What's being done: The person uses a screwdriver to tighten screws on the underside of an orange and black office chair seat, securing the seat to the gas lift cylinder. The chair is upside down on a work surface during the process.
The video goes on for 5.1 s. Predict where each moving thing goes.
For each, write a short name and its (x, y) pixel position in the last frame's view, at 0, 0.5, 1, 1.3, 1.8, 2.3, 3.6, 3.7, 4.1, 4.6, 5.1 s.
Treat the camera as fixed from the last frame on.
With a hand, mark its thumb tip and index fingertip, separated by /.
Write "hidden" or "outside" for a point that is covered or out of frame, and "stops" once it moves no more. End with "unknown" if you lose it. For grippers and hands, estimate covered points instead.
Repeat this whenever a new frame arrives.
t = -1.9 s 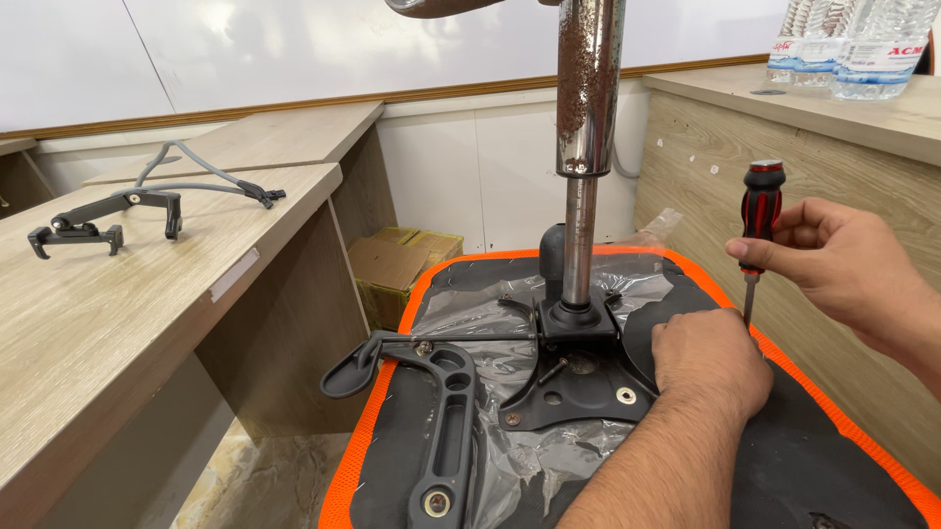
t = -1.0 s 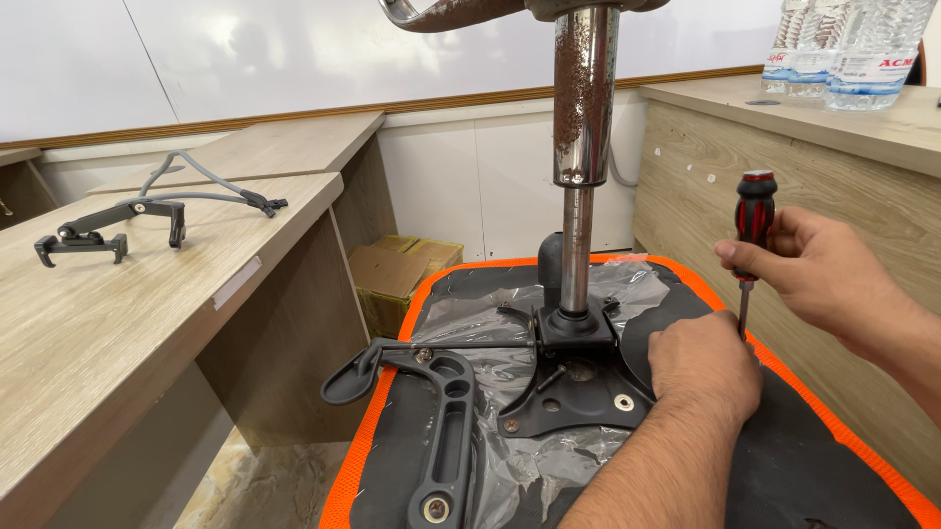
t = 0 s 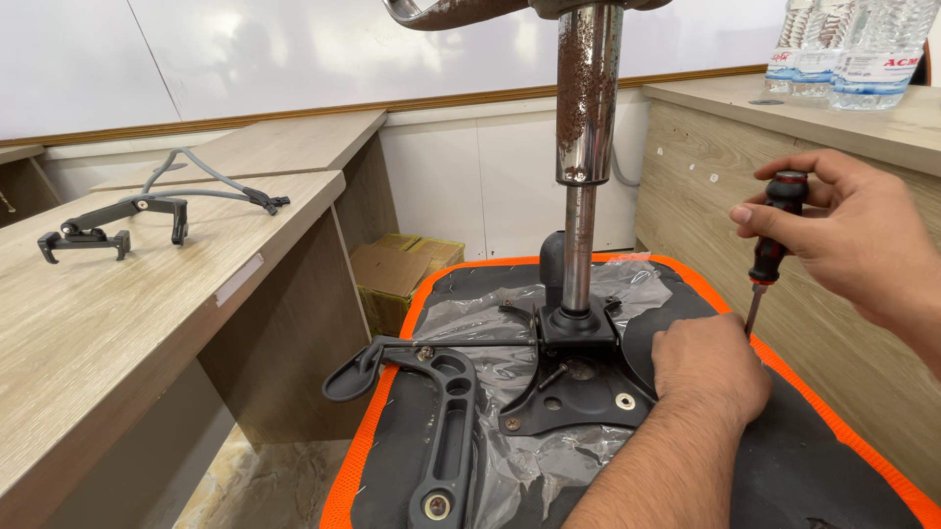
red and black screwdriver: (772, 247) (772, 245) (761, 243) (760, 243) (747, 246) (740, 249) (749, 247) (751, 247) stops
left hand: (747, 369)/(738, 356) (747, 371)/(733, 356) (756, 366)/(736, 356) (756, 370)/(734, 360) (760, 369)/(733, 362) (775, 359)/(739, 358) (744, 368)/(731, 353) (746, 367)/(728, 353) (745, 356)/(728, 348) (741, 356)/(731, 348) (741, 363)/(733, 347)
right hand: (747, 218)/(769, 185) (756, 221)/(777, 183) (753, 225)/(767, 189) (751, 213)/(745, 180) (744, 224)/(731, 212) (731, 240)/(730, 222) (743, 230)/(737, 219) (740, 228)/(742, 215) (752, 216)/(745, 203) (750, 221)/(730, 212) (738, 230)/(731, 219)

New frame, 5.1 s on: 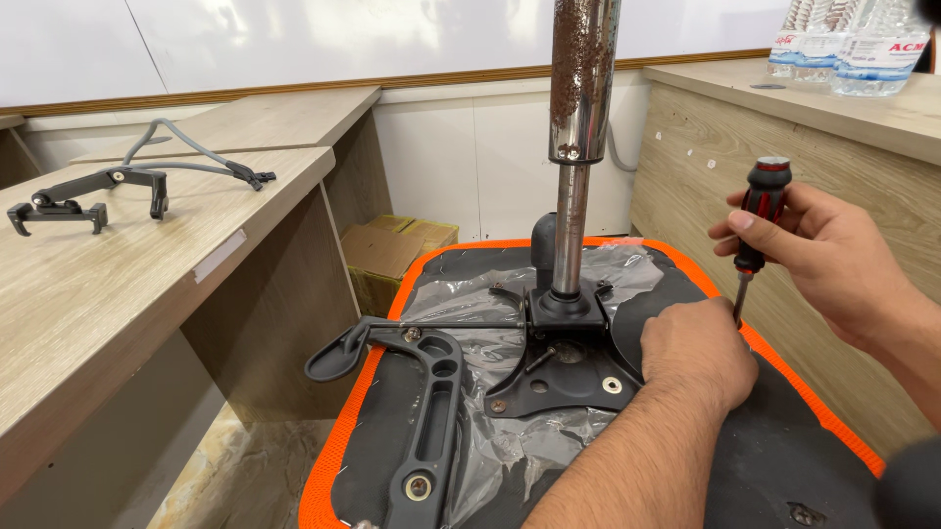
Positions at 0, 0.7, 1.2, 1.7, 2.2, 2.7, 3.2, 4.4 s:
red and black screwdriver: (756, 232) (761, 238) (752, 237) (760, 235) (762, 232) (756, 235) (753, 232) (723, 243)
right hand: (737, 217)/(730, 206) (744, 211)/(737, 214) (737, 211)/(728, 207) (746, 199)/(734, 199) (766, 203)/(748, 192) (752, 220)/(747, 206) (743, 223)/(740, 206) (731, 200)/(700, 212)

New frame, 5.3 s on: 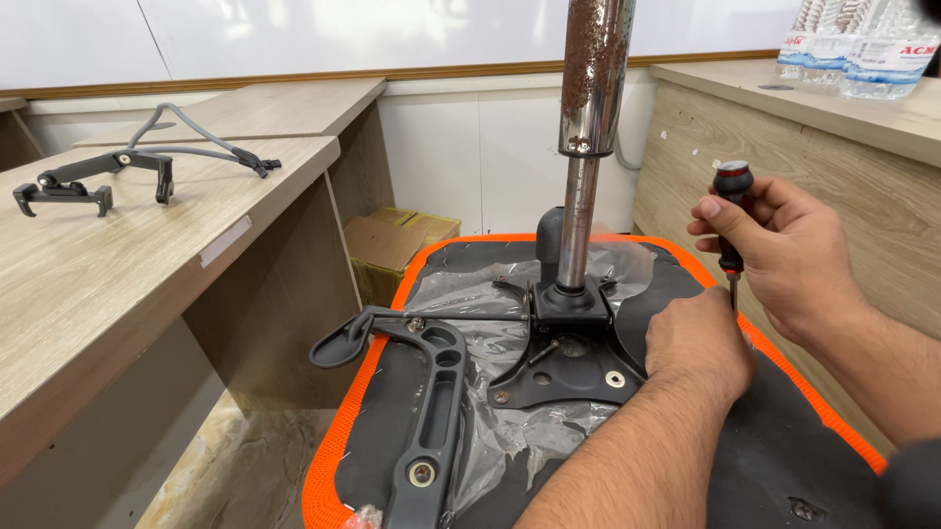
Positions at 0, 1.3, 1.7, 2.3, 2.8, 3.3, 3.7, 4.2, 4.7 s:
red and black screwdriver: (731, 235) (776, 239) (762, 237) (751, 239) (757, 234) (760, 231) (751, 234) stops
left hand: (739, 342)/(724, 324) (738, 347)/(720, 324) (739, 344)/(722, 325) (741, 343)/(725, 327) (732, 350)/(717, 328) (762, 350)/(721, 315) (763, 352)/(720, 311) (741, 356)/(717, 299) (772, 351)/(727, 310)
right hand: (713, 206)/(714, 202) (802, 141)/(773, 179) (785, 161)/(755, 190) (756, 159)/(740, 191) (768, 147)/(752, 183) (750, 173)/(773, 166) (744, 180)/(759, 167) (733, 181)/(750, 169) (758, 175)/(720, 193)

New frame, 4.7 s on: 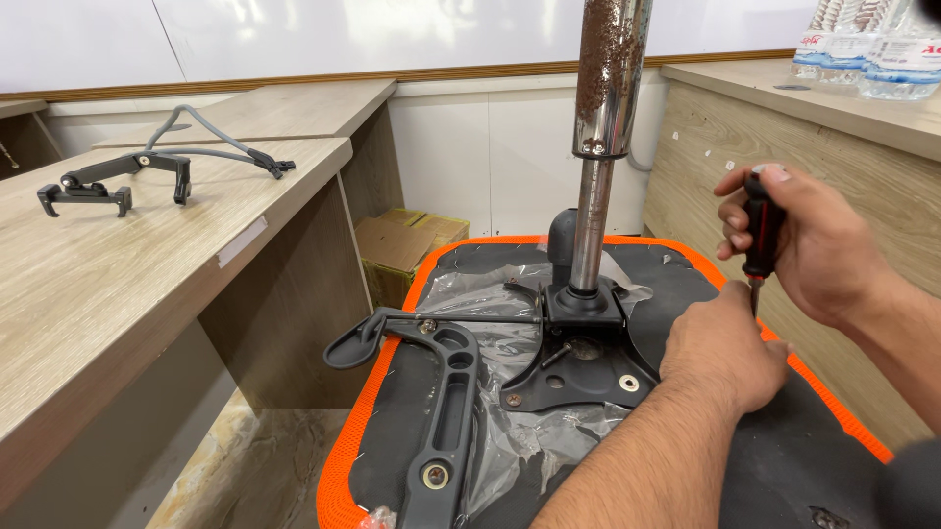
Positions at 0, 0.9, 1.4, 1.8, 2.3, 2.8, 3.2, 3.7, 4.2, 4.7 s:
red and black screwdriver: (762, 240) (770, 233) (769, 232) (761, 228) (788, 229) (768, 237) (780, 229) (793, 233) (788, 230) (786, 230)
left hand: (786, 354)/(740, 312) (759, 333)/(745, 327) (767, 338)/(751, 339) (749, 335)/(739, 330) (754, 329)/(745, 322) (766, 302)/(748, 307) (761, 331)/(745, 318) (752, 342)/(747, 319) (769, 345)/(745, 323) (776, 351)/(746, 324)
right hand: (774, 175)/(734, 193) (751, 180)/(785, 169) (749, 217)/(785, 206) (744, 238)/(755, 229) (762, 235)/(780, 231) (827, 157)/(747, 203) (885, 142)/(783, 206) (785, 141)/(799, 177) (764, 138)/(774, 177) (760, 137)/(782, 175)

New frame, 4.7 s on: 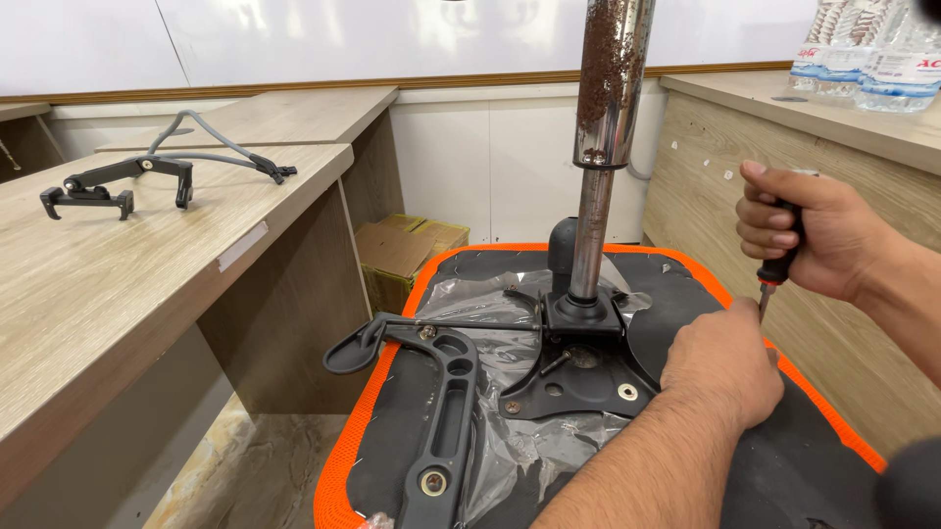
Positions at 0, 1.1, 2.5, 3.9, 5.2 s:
red and black screwdriver: (781, 242) (767, 246) (779, 247) (753, 246) (764, 247)
right hand: (754, 153)/(777, 189) (737, 178)/(740, 202) (742, 169)/(775, 205) (760, 167)/(736, 203) (745, 185)/(781, 174)

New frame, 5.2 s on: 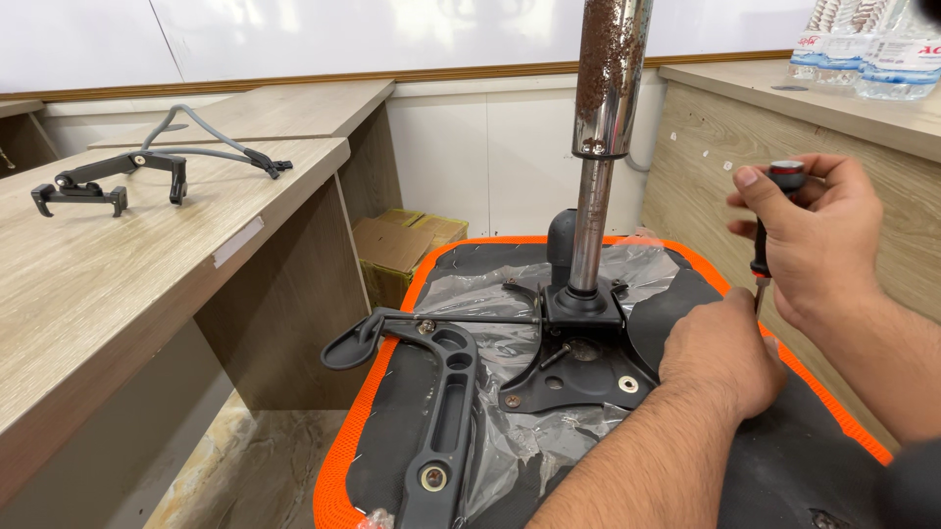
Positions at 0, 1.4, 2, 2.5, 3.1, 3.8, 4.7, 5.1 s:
left hand: (775, 347)/(742, 321) (747, 360)/(737, 333) (745, 357)/(735, 338) (746, 361)/(737, 338) stops
right hand: (749, 172)/(787, 161) (753, 174)/(792, 166) (769, 158)/(772, 156) (770, 159)/(771, 163) (794, 162)/(770, 159) (789, 166)/(798, 169) (782, 168)/(756, 170) (772, 163)/(789, 164)

